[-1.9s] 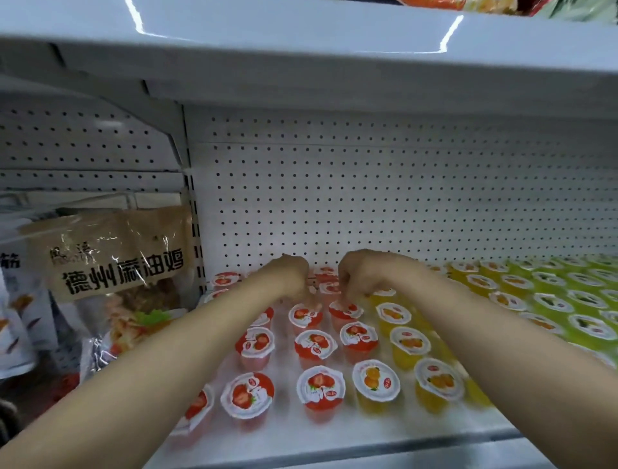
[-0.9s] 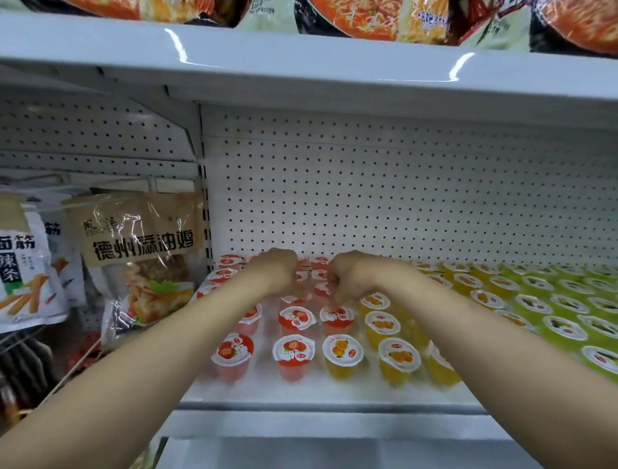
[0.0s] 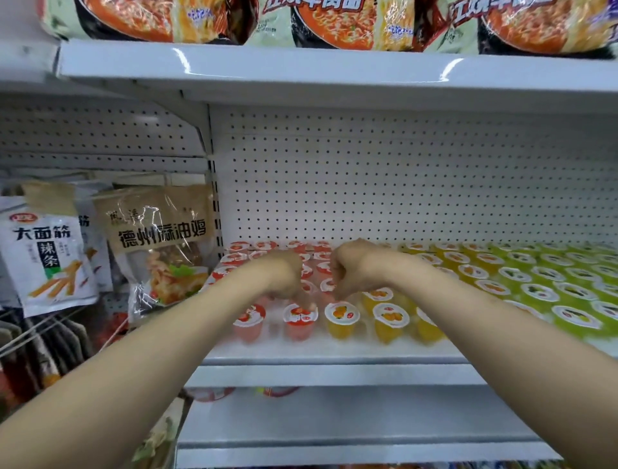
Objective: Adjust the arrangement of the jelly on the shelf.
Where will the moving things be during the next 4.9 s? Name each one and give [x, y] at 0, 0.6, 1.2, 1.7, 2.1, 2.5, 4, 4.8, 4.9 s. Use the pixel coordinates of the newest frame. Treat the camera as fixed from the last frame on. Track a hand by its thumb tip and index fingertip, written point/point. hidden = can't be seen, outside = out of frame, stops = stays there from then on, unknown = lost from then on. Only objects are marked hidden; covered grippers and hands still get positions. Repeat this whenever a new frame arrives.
left hand: [315, 305]/[289, 293] [304, 332]/[293, 313] [308, 309]/[301, 283] [356, 249]/[347, 233] [372, 247]/[355, 244] [364, 247]/[351, 241] [379, 273]/[361, 260] [386, 273]/[370, 266] [390, 270]/[371, 258]
right hand: [331, 297]/[340, 282] [332, 331]/[337, 311] [335, 298]/[345, 277] [391, 239]/[396, 227] [383, 246]/[395, 243] [381, 249]/[384, 243] [395, 270]/[402, 260] [401, 273]/[401, 263] [404, 269]/[404, 259]

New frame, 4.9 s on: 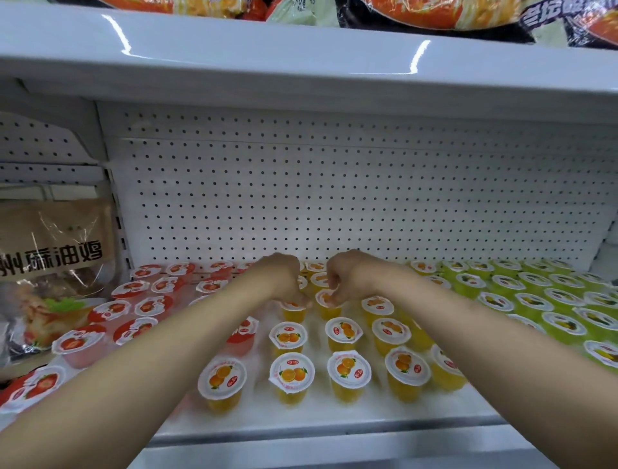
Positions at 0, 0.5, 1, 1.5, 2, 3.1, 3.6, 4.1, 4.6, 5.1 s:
orange jelly cup: [288, 339] [289, 338] [293, 333] hidden hidden [296, 330] [287, 335] hidden hidden hidden
orange jelly cup: [344, 335] [340, 334] [333, 329] hidden hidden [332, 327] [328, 332] hidden hidden hidden
left hand: [312, 303]/[291, 288] [307, 344]/[286, 328] [314, 333]/[289, 318] [317, 396]/[297, 359] [311, 398]/[306, 355] [308, 345]/[293, 319] [341, 278]/[320, 263] [370, 272]/[348, 257] [366, 272]/[350, 258] [370, 268]/[353, 253]
right hand: [327, 302]/[332, 288] [336, 341]/[340, 325] [330, 334]/[333, 312] [339, 396]/[341, 356] [339, 397]/[335, 354] [325, 339]/[331, 310] [384, 261]/[396, 250] [389, 270]/[396, 261] [381, 273]/[386, 263] [388, 268]/[400, 256]

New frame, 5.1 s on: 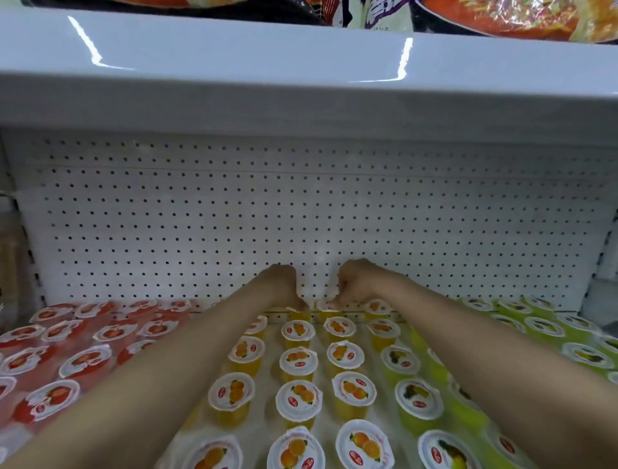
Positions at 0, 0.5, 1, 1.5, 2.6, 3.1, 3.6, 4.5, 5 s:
orange jelly cup: [295, 454] [295, 454] [295, 454] [295, 454] [295, 454] [295, 454] [296, 460] [298, 465] [294, 467]
orange jelly cup: [364, 448] [364, 448] [364, 448] [364, 448] [364, 448] [364, 448] [360, 454] [366, 462] [366, 465]
left hand: [308, 309]/[292, 291] [318, 337]/[298, 320] [316, 333]/[290, 322] [317, 366]/[297, 350] [327, 404]/[298, 387] [324, 403]/[296, 372] outside/[297, 435] outside/[302, 431] [364, 373]/[336, 338]
right hand: [329, 309]/[346, 295] [332, 334]/[339, 318] [333, 335]/[340, 317] [334, 362]/[344, 344] [344, 406]/[355, 380] [344, 404]/[361, 384] [339, 457]/[360, 419] outside/[364, 432] [382, 355]/[391, 324]

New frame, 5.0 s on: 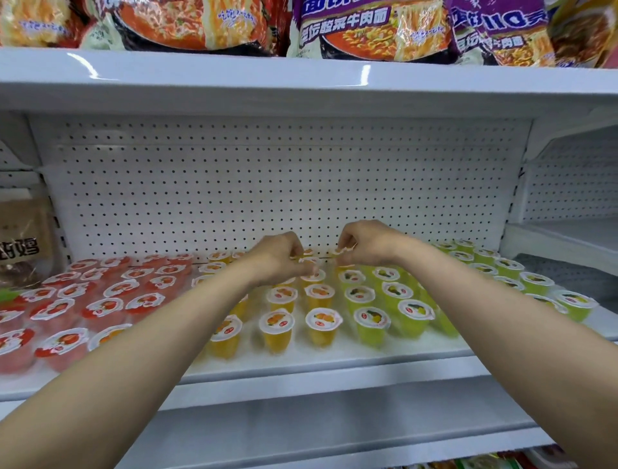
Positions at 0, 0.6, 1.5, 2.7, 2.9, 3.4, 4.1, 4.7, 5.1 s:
left hand: [319, 269]/[302, 254] [353, 243]/[337, 234] [345, 253]/[334, 242] [342, 251]/[327, 237] [344, 250]/[328, 236] [353, 263]/[340, 250] [366, 279]/[347, 268] [368, 274]/[348, 259] [378, 298]/[353, 288]
right hand: [332, 261]/[340, 246] [362, 237]/[368, 229] [363, 253]/[363, 244] [360, 248]/[363, 238] [363, 249]/[365, 241] [368, 263]/[364, 250] [376, 277]/[375, 264] [380, 270]/[379, 256] [388, 298]/[388, 282]

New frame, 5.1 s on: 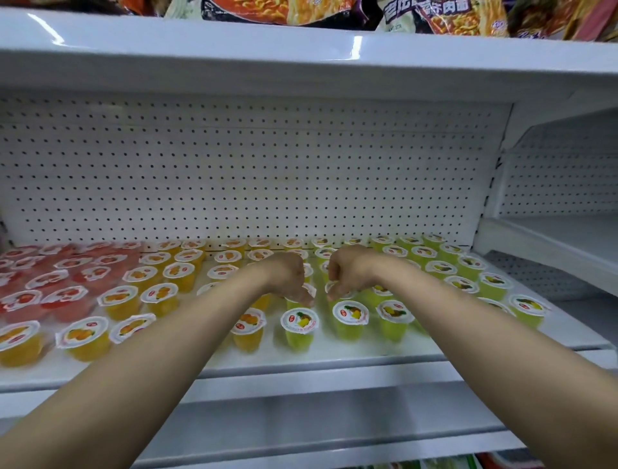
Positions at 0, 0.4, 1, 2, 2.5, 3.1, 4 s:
left hand: [315, 300]/[294, 287] [317, 299]/[298, 278] [321, 339]/[307, 309] [354, 261]/[335, 233] [376, 229]/[355, 220] [359, 242]/[348, 232] [376, 260]/[358, 253]
right hand: [328, 299]/[334, 281] [330, 294]/[334, 272] [344, 330]/[339, 298] [367, 250]/[372, 232] [391, 230]/[395, 223] [383, 241]/[383, 235] [387, 258]/[382, 245]

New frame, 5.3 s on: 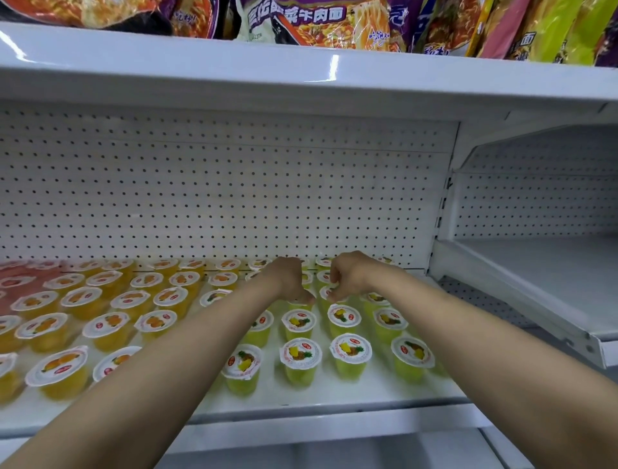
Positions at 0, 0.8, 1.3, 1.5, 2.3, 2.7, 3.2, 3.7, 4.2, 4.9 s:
green pineapple jelly cup: [300, 359] [300, 359] [301, 370] [300, 376] [289, 406] [289, 406] hidden hidden hidden hidden
green pineapple jelly cup: [351, 354] [351, 354] [348, 363] [348, 370] [350, 404] [350, 404] hidden hidden hidden hidden
left hand: [316, 300]/[298, 278] [313, 331]/[295, 308] [321, 372]/[298, 340] [318, 377]/[297, 344] [315, 353]/[304, 314] [357, 268]/[341, 243] [369, 262]/[349, 249] [369, 265]/[356, 248] [377, 264]/[355, 250] [378, 282]/[359, 268]
right hand: [327, 299]/[333, 280] [334, 326]/[339, 304] [339, 370]/[342, 329] [339, 369]/[340, 329] [339, 336]/[348, 299] [387, 252]/[396, 240] [381, 264]/[389, 258] [377, 267]/[386, 259] [389, 271]/[396, 258] [391, 279]/[392, 266]

